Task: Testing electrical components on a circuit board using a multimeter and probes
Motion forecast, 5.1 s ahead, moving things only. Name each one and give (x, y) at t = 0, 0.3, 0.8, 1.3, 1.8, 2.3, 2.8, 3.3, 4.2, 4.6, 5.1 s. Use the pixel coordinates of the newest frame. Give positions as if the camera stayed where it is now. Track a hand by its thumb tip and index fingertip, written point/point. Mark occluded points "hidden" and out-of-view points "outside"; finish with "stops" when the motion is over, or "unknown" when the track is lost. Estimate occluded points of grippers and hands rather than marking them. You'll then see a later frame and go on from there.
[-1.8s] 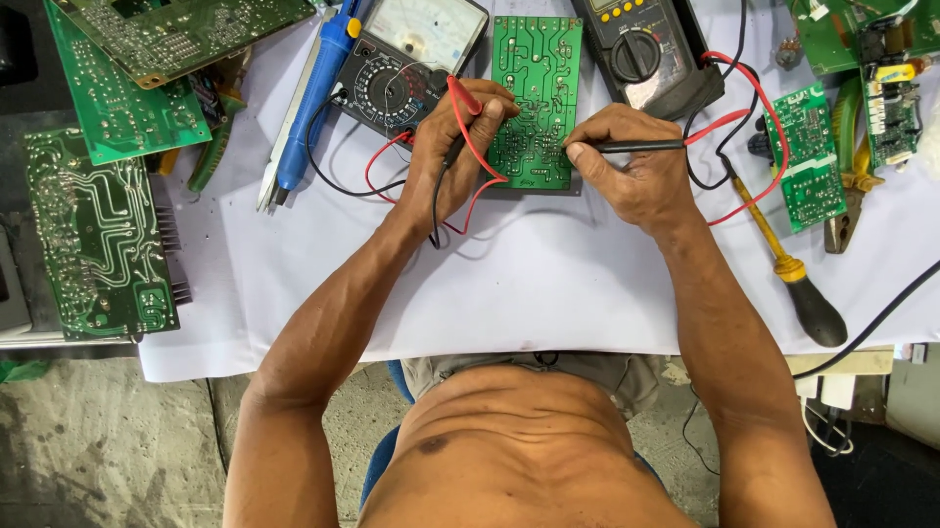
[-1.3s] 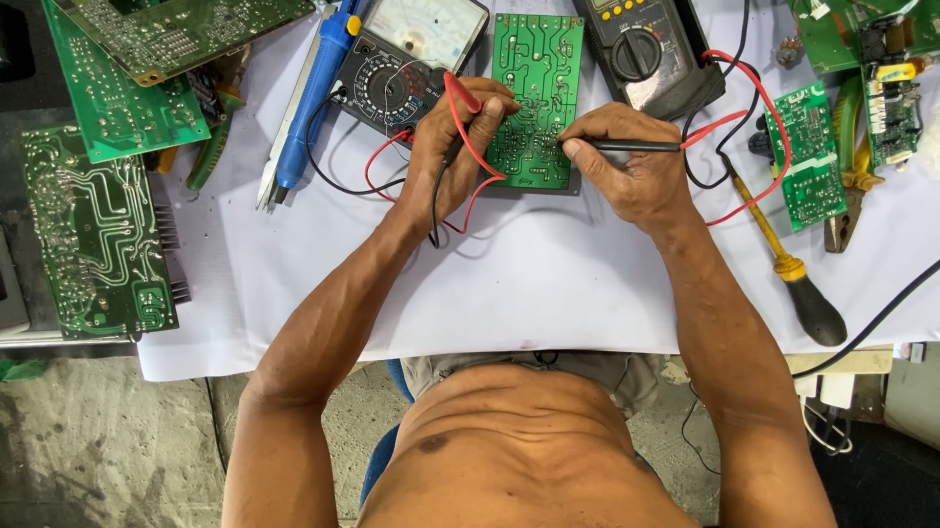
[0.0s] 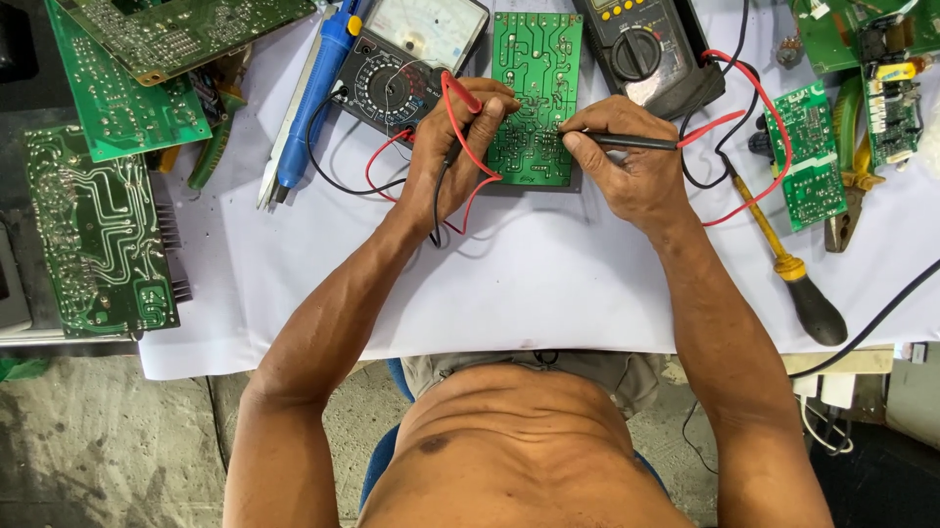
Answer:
right hand: (569, 133)/(565, 128) (568, 138)/(566, 139) (567, 133)/(566, 129) (567, 140)/(565, 140) (570, 137)/(568, 133) (571, 135)/(569, 135) (564, 138)/(560, 131) (567, 139)/(564, 138) (568, 141)/(564, 137) (557, 146)/(554, 139) (557, 147)/(555, 140)

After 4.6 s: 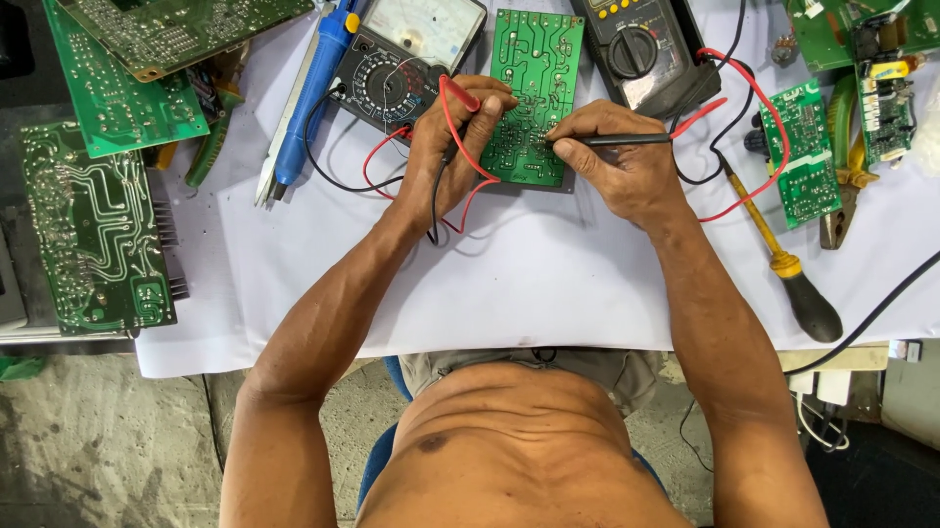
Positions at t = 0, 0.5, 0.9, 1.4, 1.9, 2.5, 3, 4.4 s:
black test probe with red lead: (618, 139) (617, 140) (613, 141) (609, 138) (603, 156) (600, 154) stops
right hand: (556, 142)/(552, 135) (555, 143)/(554, 137) (553, 141)/(550, 133) (551, 135)/(551, 123) (545, 153)/(544, 143) stops

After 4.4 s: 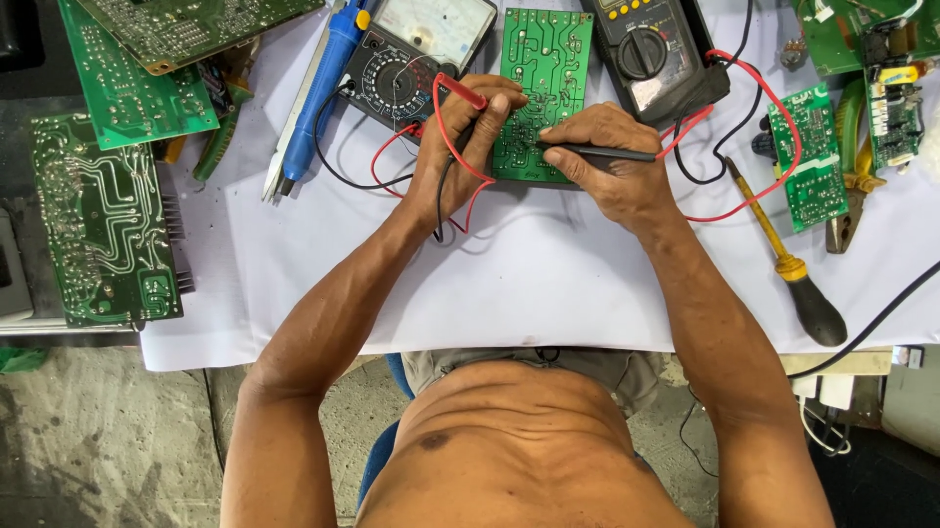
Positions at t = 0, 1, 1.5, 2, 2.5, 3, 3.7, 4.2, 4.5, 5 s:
black test probe with red lead: (604, 151) (606, 154) (599, 158) (586, 170) (583, 172) (592, 164) (608, 153) (608, 148) (600, 154) (609, 149)
right hand: (545, 153)/(548, 139) (545, 160)/(545, 145) (541, 161)/(543, 148) (531, 165)/(534, 151) (529, 164)/(533, 152) (536, 161)/(537, 154) (552, 148)/(551, 143) (555, 139)/(554, 129) (548, 146)/(547, 136) (558, 139)/(556, 132)

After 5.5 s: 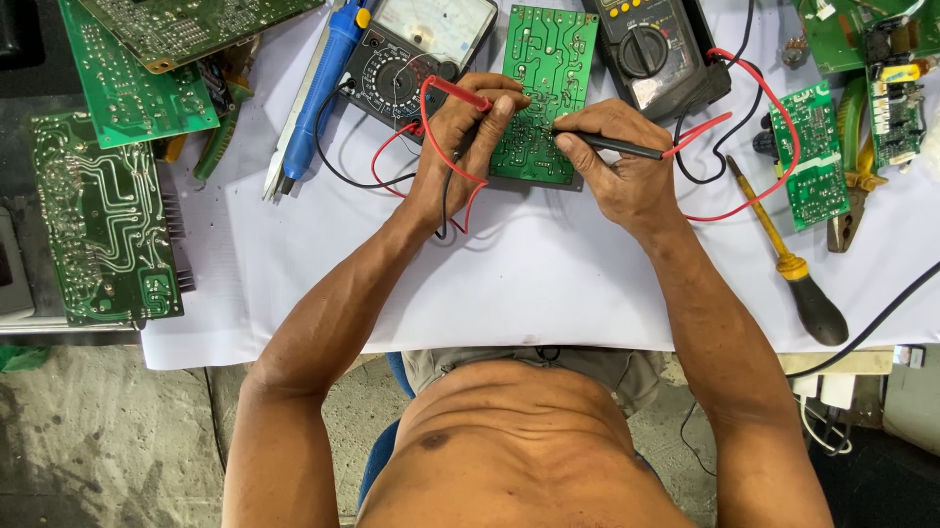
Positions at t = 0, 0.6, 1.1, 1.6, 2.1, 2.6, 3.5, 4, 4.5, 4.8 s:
black test probe with red lead: (614, 144) (617, 142) (625, 138) (626, 139) (627, 139) (628, 138) (634, 132) (637, 130) (639, 129) (630, 138)
right hand: (559, 135)/(558, 126) (561, 133)/(562, 123) (566, 132)/(565, 130) (568, 136)/(564, 134) (566, 138)/(563, 131) (567, 138)/(564, 133) (571, 134)/(570, 129) (575, 132)/(572, 127) (578, 130)/(575, 129) (569, 133)/(570, 127)

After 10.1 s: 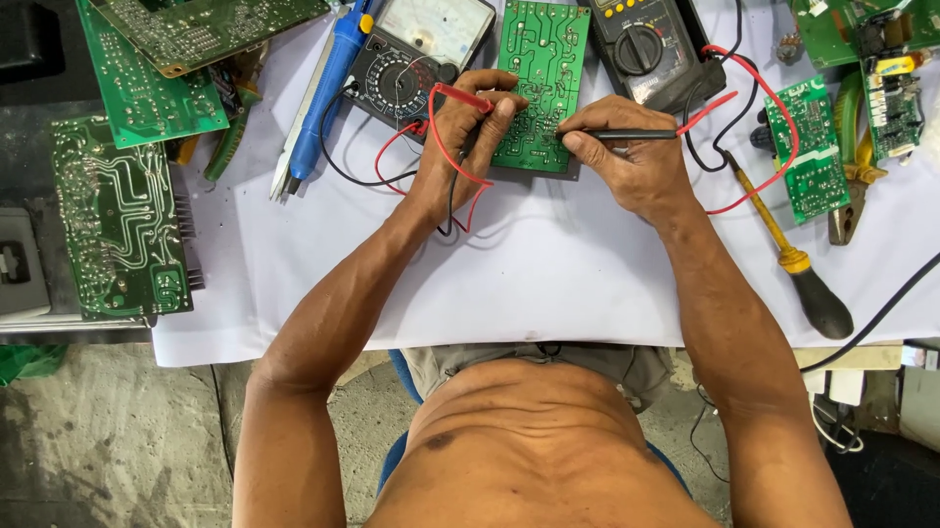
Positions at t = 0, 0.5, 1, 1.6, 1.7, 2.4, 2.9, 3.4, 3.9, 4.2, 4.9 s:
black test probe with red lead: (624, 133) (659, 98) (664, 19) stops
red test probe: (467, 98) (473, 108) (542, 152) (618, 142) (617, 146) (621, 138) (624, 135) (624, 135) (630, 133) (629, 130) (619, 132)
black test probe with black lead: (468, 142) (474, 148) (503, 175) (475, 143) (469, 148) (488, 163) (507, 157) (509, 159) (507, 157) (506, 158) (497, 152)
left hand: (508, 107)/(526, 105) (509, 110)/(522, 107) (523, 132)/(505, 137) (512, 124)/(526, 97) (521, 123)/(534, 97) (514, 140)/(533, 101) (540, 156)/(544, 142) (543, 156)/(547, 142) (542, 155)/(546, 139) (544, 155)/(547, 140) (533, 149)/(537, 142)
right hand: (563, 136)/(562, 128) (602, 97)/(594, 96) (582, 168)/(575, 95) (578, 131)/(569, 112) (570, 141)/(562, 135) (569, 137)/(575, 131) (571, 137)/(576, 133) (572, 137)/(575, 133) (577, 140)/(578, 137) (582, 135)/(578, 137) (567, 133)/(568, 131)

